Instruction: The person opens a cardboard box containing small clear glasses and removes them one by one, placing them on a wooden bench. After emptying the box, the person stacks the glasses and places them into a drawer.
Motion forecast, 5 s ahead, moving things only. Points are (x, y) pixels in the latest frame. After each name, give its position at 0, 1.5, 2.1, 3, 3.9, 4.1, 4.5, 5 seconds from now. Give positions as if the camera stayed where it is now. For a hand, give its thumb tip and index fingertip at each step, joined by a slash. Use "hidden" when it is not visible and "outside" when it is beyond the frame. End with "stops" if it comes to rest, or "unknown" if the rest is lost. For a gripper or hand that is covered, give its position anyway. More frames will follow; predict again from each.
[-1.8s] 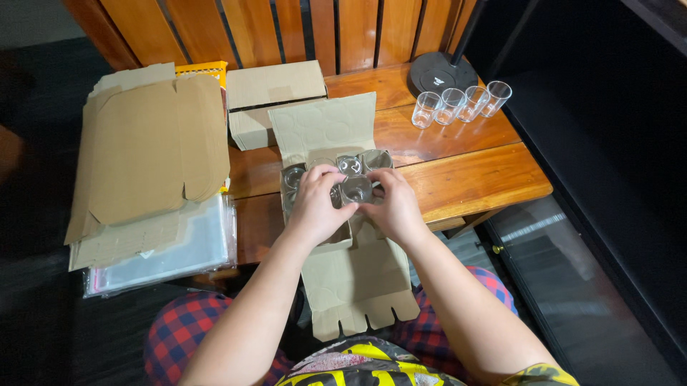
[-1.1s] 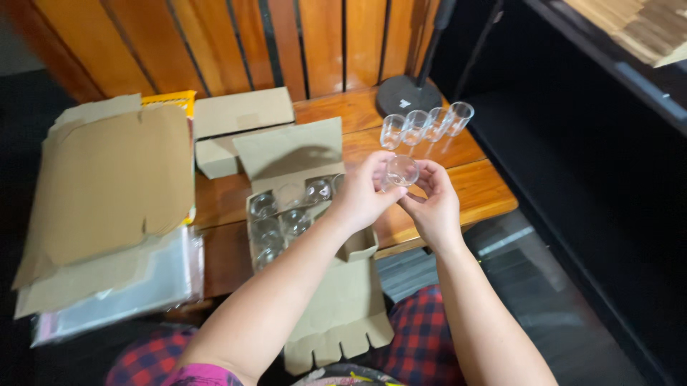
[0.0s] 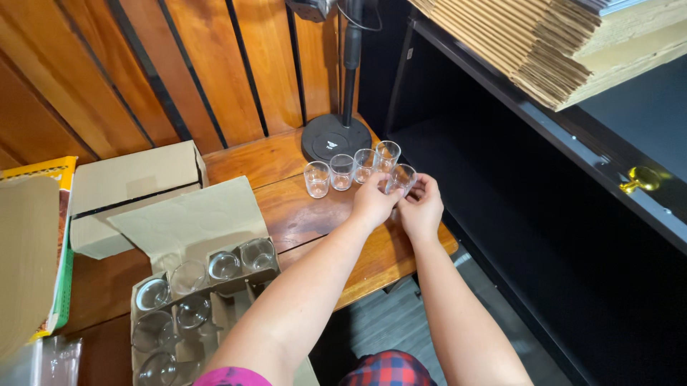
small clear glass: (258, 255) hidden (253, 255) (252, 251) (251, 253) (251, 253) (250, 254) (243, 246)
left hand: (405, 193)/(390, 178) (315, 230)/(315, 210) (235, 272)/(233, 249) (247, 267)/(240, 241) (247, 269)/(236, 243) (248, 270)/(237, 244) (248, 270)/(238, 243) (245, 265)/(232, 227)
right hand: (396, 192)/(414, 176) (376, 214)/(389, 205) (271, 267)/(269, 240) (258, 271)/(259, 235) (259, 271)/(262, 236) (262, 272)/(264, 235) (259, 273)/(262, 239) (247, 266)/(267, 224)

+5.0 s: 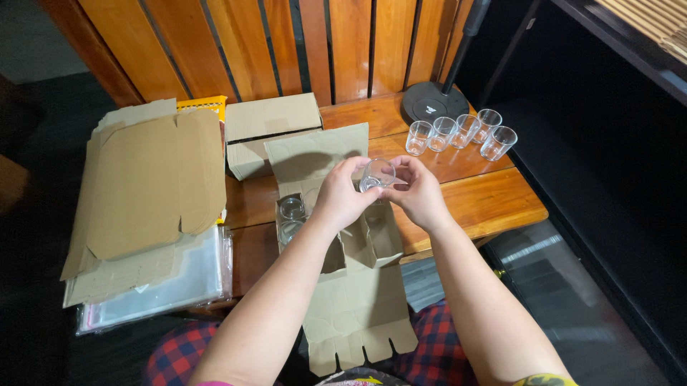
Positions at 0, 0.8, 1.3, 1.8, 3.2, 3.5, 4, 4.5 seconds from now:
small clear glass: (377, 177) (454, 166) (472, 156) (472, 149) stops
left hand: (378, 192)/(368, 161) (465, 178)/(449, 152) (482, 167)/(466, 149) (486, 164)/(469, 144) (485, 157)/(468, 142) (482, 169)/(465, 152) (341, 186)/(335, 172) (336, 198)/(336, 183)
right hand: (373, 196)/(391, 164) (452, 180)/(477, 157) (472, 166)/(494, 150) (469, 156)/(492, 144) (474, 155)/(491, 147) (490, 162)/(501, 153) (436, 157)/(440, 151) (356, 201)/(346, 184)

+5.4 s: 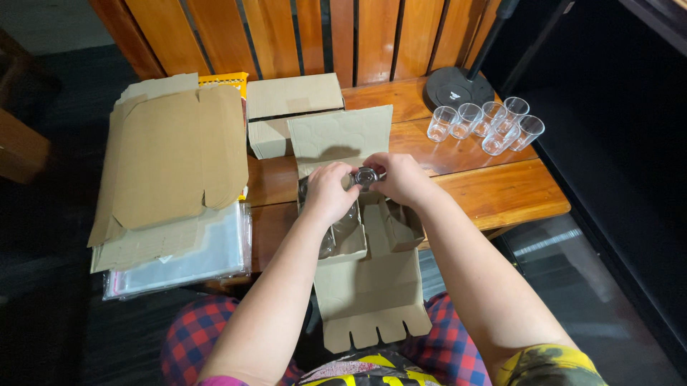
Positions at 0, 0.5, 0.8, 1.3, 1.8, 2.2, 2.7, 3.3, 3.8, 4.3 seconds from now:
small clear glass: (365, 177) (366, 175) (369, 175) (389, 157) (419, 148) (449, 154) (479, 150) (483, 138) stops
left hand: (360, 186)/(357, 170) (361, 184)/(356, 168) (359, 186)/(355, 166) (385, 171)/(370, 151) (414, 161)/(405, 153) (449, 170)/(441, 146) (473, 170)/(467, 145) (481, 155)/(471, 138) (481, 151)/(467, 142) (484, 153)/(464, 141)
right hand: (372, 189)/(368, 167) (362, 190)/(362, 168) (360, 186)/(367, 164) (392, 166)/(399, 132) (426, 162)/(442, 141) (452, 171)/(473, 148) (470, 166)/(490, 151) (478, 153)/(495, 142) (482, 151)/(493, 144) (488, 155)/(493, 151)

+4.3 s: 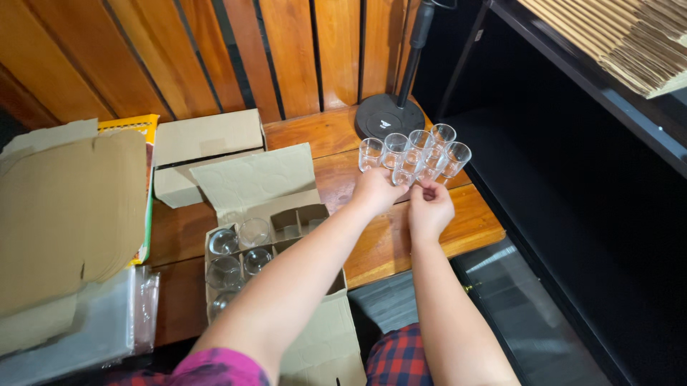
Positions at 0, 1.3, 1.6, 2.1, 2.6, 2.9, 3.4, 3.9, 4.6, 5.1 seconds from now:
small clear glass: (257, 261) (250, 263) (251, 264) (251, 264) (249, 265) (250, 265) (248, 266) (242, 264) (288, 236) (344, 207)
left hand: (410, 187)/(392, 174) (237, 287)/(230, 257) (238, 285)/(232, 258) (240, 285)/(234, 259) (244, 283)/(235, 257) (244, 282)/(235, 258) (245, 284)/(236, 259) (236, 277)/(231, 254) (278, 234)/(302, 238) (361, 224)/(341, 197)
right hand: (417, 187)/(422, 183) (261, 281)/(263, 251) (249, 287)/(257, 250) (253, 288)/(258, 254) (252, 288)/(256, 252) (253, 287)/(257, 253) (252, 289)/(256, 254) (242, 283)/(252, 251) (291, 252)/(315, 208) (347, 226)/(368, 200)

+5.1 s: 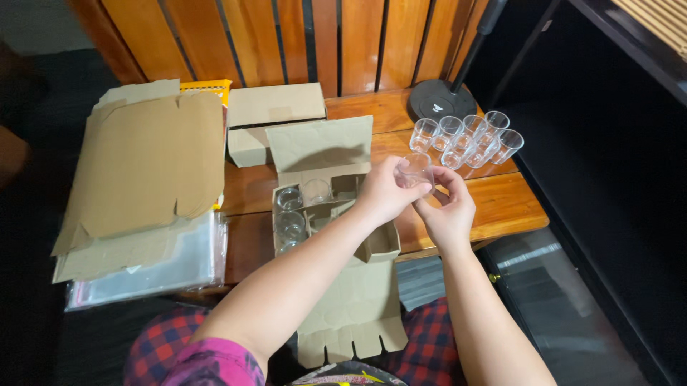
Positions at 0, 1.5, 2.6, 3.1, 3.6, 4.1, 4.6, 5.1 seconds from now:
small clear glass: (414, 173) (438, 150) (432, 157) stops
left hand: (428, 190)/(407, 166) (438, 165)/(424, 147) (276, 262)/(274, 242) (279, 270)/(276, 246) (283, 271)/(278, 245) stops
right hand: (414, 191)/(437, 168) (433, 162)/(448, 158) (370, 207)/(374, 196) (309, 263)/(303, 240) (300, 269)/(297, 244) stops

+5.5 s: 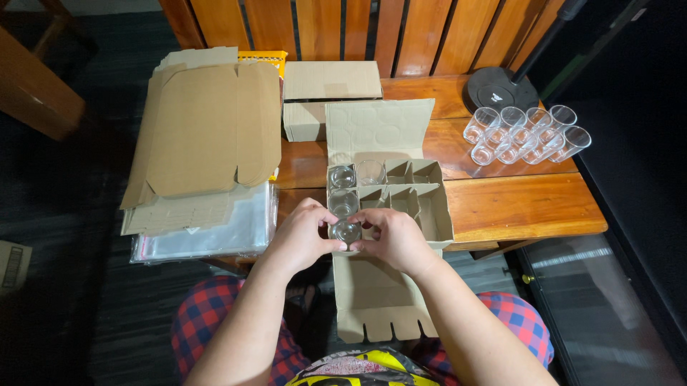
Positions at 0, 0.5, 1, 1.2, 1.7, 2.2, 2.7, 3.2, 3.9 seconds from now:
small clear glass: (346, 232) (347, 231) (358, 222) (368, 216) (439, 193) (534, 194) (588, 186) (594, 172) (603, 164)
left hand: (341, 253)/(332, 225) (342, 251)/(334, 225) (354, 237)/(346, 212) (369, 228)/(363, 202) (442, 195)/(421, 184) (546, 214)/(515, 184) (576, 204)/(568, 177) (577, 185)/(573, 163) (590, 181)/(575, 164)
right hand: (351, 249)/(351, 221) (354, 250)/(350, 220) (358, 244)/(357, 210) (366, 235)/(370, 199) (436, 210)/(458, 179) (514, 211)/(554, 192) (559, 196)/(599, 187) (568, 180)/(601, 169) (569, 173)/(606, 161)

